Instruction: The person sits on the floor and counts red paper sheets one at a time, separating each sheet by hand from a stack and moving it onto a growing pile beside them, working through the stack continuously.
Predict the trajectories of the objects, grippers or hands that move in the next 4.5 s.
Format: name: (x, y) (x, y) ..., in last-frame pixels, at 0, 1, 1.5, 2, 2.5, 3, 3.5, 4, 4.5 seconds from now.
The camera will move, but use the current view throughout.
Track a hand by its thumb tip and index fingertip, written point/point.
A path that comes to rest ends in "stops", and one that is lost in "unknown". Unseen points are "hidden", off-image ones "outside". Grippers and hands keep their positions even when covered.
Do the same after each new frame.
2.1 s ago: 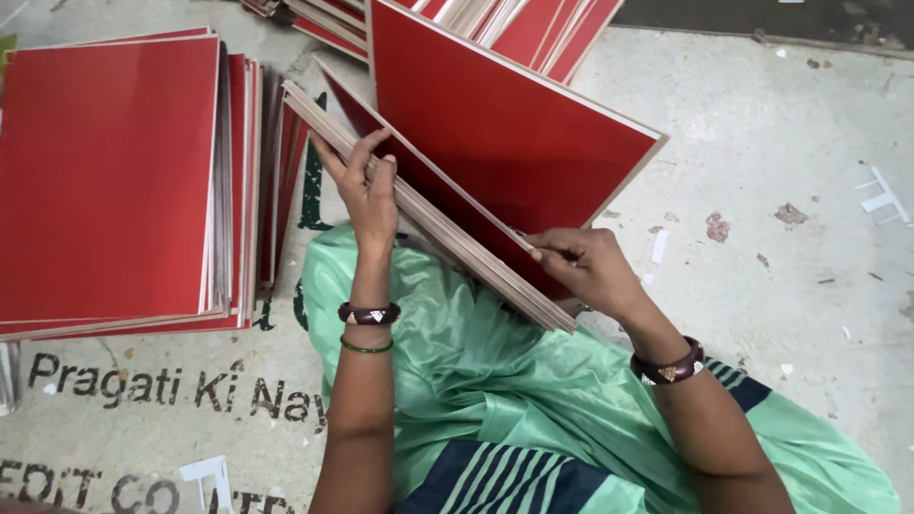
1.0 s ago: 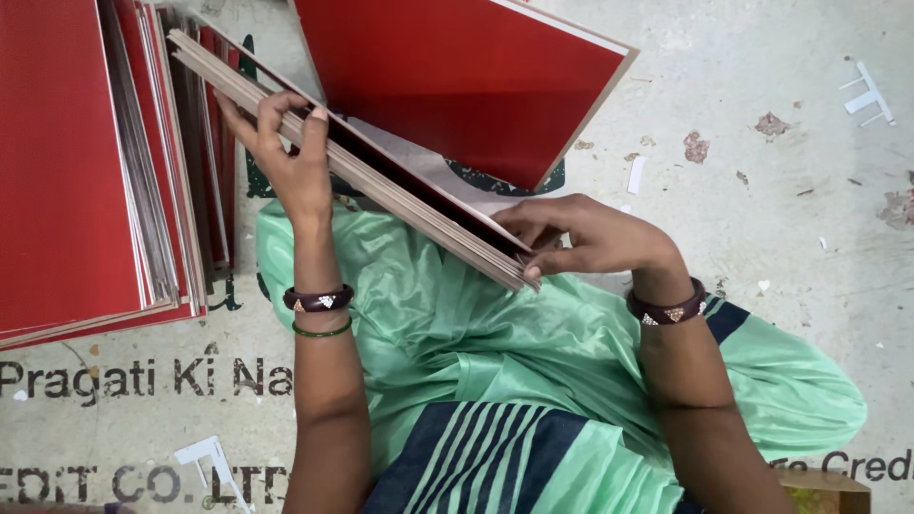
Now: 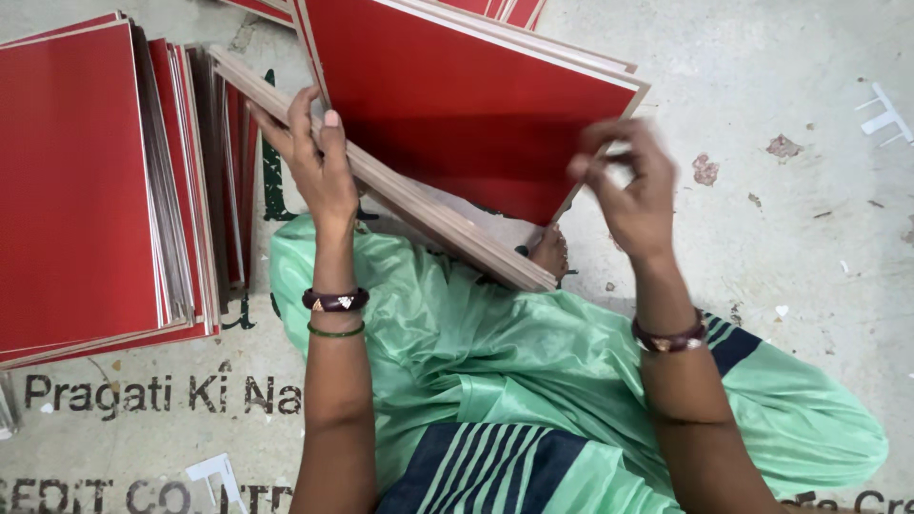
stack of red sheets: (388, 183) (369, 189) (372, 194) (374, 186) (373, 184) (372, 190) (377, 194) stops
left hand: (328, 116)/(312, 89) (305, 128)/(290, 92) (303, 134)/(290, 99) (309, 126)/(294, 90) (298, 132)/(277, 90) (297, 138)/(270, 92) (303, 142)/(275, 95) (307, 142)/(285, 118) (312, 139)/(318, 112)
right hand: (572, 173)/(587, 145) (576, 228)/(552, 201) (582, 145)/(582, 135) (540, 258)/(523, 231) (532, 280)/(505, 262) (535, 275)/(504, 259) (546, 272)/(519, 258) (534, 281)/(489, 252) (537, 232)/(506, 194)

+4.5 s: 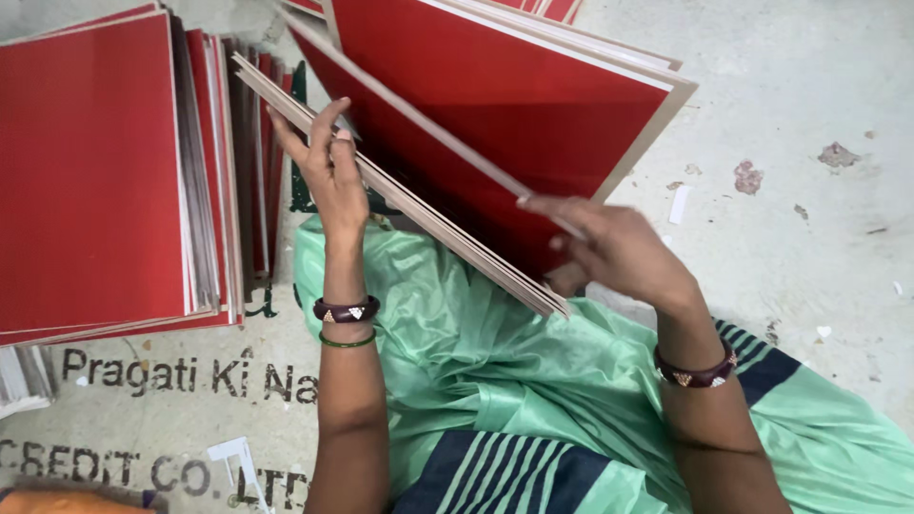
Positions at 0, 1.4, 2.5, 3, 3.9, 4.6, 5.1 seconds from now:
left hand: (340, 133)/(347, 106) (335, 132)/(326, 92) (330, 141)/(321, 102) (334, 138)/(316, 93) (324, 157)/(300, 108) (335, 144)/(309, 97) (335, 144)/(301, 97)
right hand: (565, 239)/(534, 197) (521, 268)/(509, 235) (618, 178)/(632, 144) (507, 269)/(491, 249) (607, 182)/(610, 159) (524, 259)/(519, 216) (551, 241)/(546, 218)

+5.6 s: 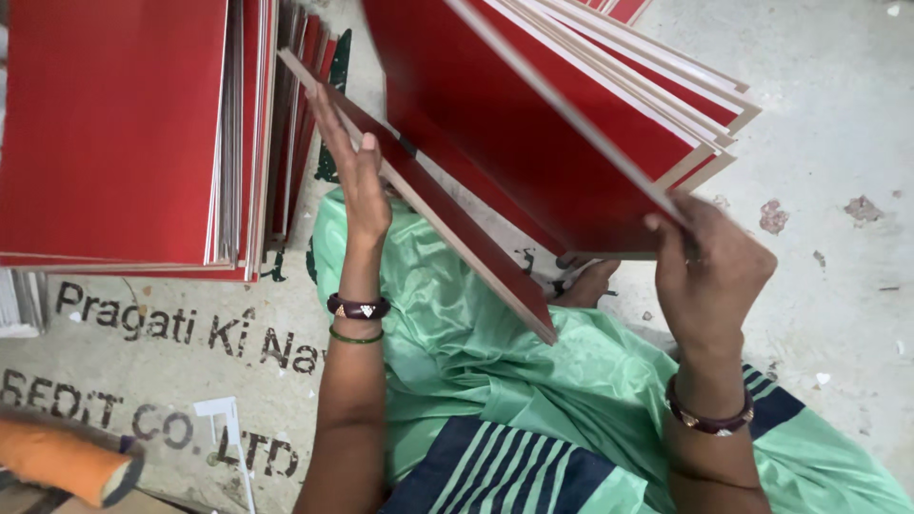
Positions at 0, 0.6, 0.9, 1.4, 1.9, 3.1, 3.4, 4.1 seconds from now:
stack of red sheets: (426, 197) (442, 181) (434, 183) (451, 178) (443, 201) (457, 200) (432, 210) (425, 211)
left hand: (369, 135)/(322, 88) (397, 120)/(339, 68) (390, 127)/(332, 75) (410, 117)/(344, 60) (391, 135)/(328, 73) (415, 127)/(346, 67) (397, 150)/(331, 91) (383, 160)/(322, 101)
right hand: (651, 207)/(671, 191) (531, 264)/(513, 238) (535, 257)/(514, 231) (543, 249)/(522, 225) (515, 240)/(507, 235) (467, 126)/(456, 91) (490, 110)/(475, 100) (580, 85)/(546, 2)

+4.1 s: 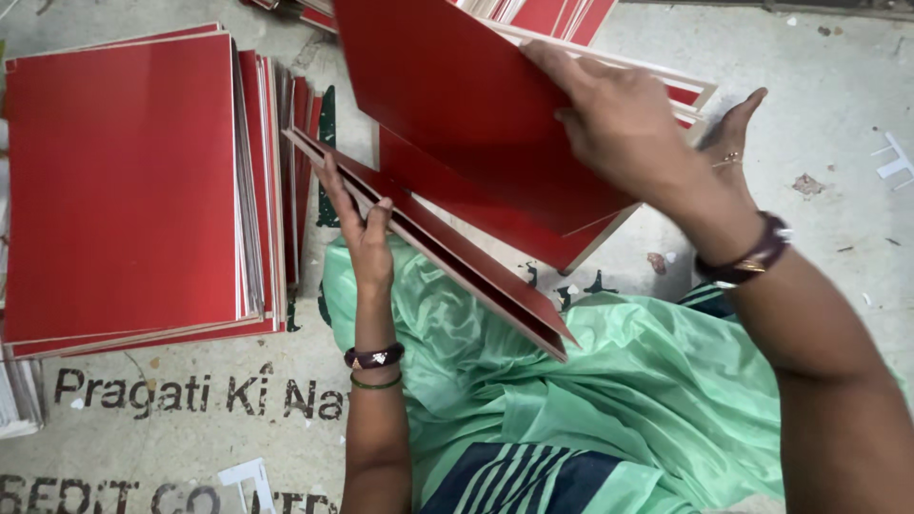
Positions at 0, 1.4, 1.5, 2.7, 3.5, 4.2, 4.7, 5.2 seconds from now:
stack of red sheets: (436, 240) (451, 221) (450, 223) (442, 235) (436, 247) (439, 226) (441, 232) (447, 227)
left hand: (391, 198)/(329, 152) (412, 176)/(342, 136) (410, 175)/(342, 135) (394, 191)/(331, 152) (381, 204)/(323, 169) (400, 185)/(338, 148) (400, 191)/(336, 158) (434, 222)/(371, 172)
right hand: (571, 109)/(537, 46) (493, 250)/(481, 224) (490, 254)/(475, 234) (592, 133)/(590, 100) (571, 183)/(573, 157) (471, 255)/(455, 236) (477, 253)/(457, 236) (481, 246)/(458, 230)

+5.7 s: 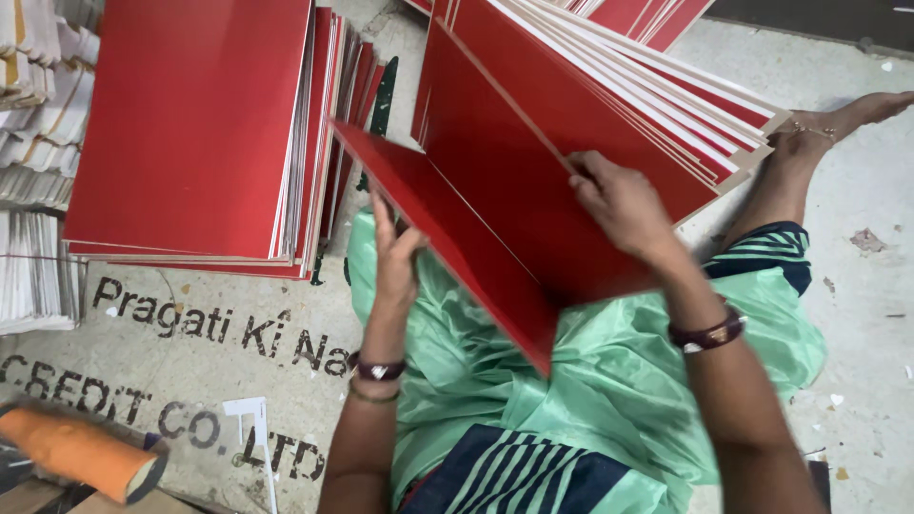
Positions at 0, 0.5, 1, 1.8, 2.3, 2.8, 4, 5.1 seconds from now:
stack of red sheets: (586, 128) (586, 128) (566, 144) (552, 160) (551, 196) (561, 216) (612, 186) (308, 114)
left hand: (421, 232)/(378, 176) (428, 247)/(409, 211) (520, 200)/(486, 166) (448, 72)/(446, 61) (405, 157)/(397, 127) (441, 209)/(425, 166) (479, 190)/(452, 131) (252, 295)/(242, 273)
right hand: (574, 187)/(572, 170) (656, 186)/(677, 161) (669, 248)/(714, 202) (636, 222)/(685, 204) (671, 261)/(729, 236) (663, 254)/(691, 226) (681, 233)/(719, 193) outside

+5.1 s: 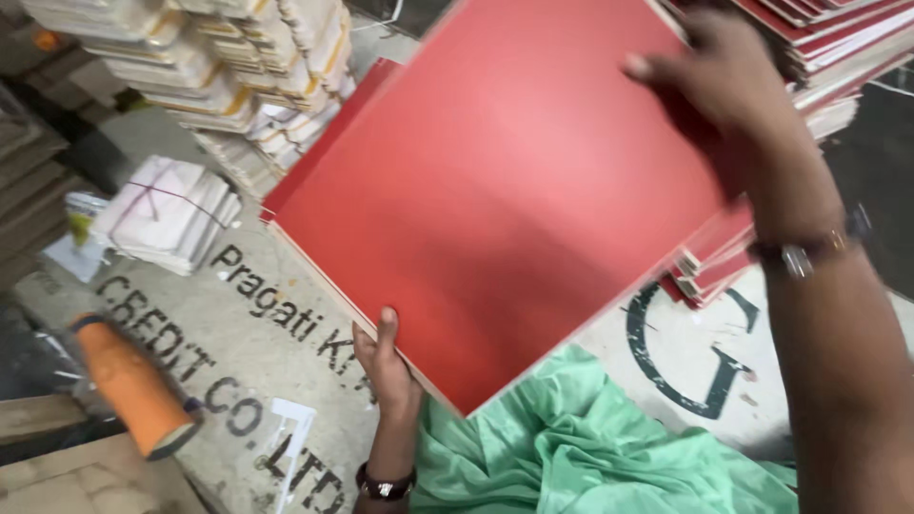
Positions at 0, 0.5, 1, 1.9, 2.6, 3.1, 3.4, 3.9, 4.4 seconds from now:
stack of red sheets: (507, 193) (391, 166) (398, 163) stops
stack of red sheets: hidden hidden (761, 15) outside (782, 120) (723, 223) (836, 280) (661, 298) (659, 305)
left hand: (389, 309)/(376, 288) (366, 238)/(303, 256) (471, 262)/(437, 240) (632, 284)/(631, 268) (683, 182)/(679, 175) (590, 318)/(579, 287) (622, 381)/(625, 378) (572, 353)/(568, 337) (552, 191)/(559, 178)
right hand: (637, 76)/(650, 71) (511, 206)/(509, 186) (746, 114)/(811, 69) (834, 106)/(868, 41) (776, 320)/(820, 267) (802, 331)/(783, 315) (901, 395)/outside (647, 293)/(668, 260) (747, 406)/(857, 387)

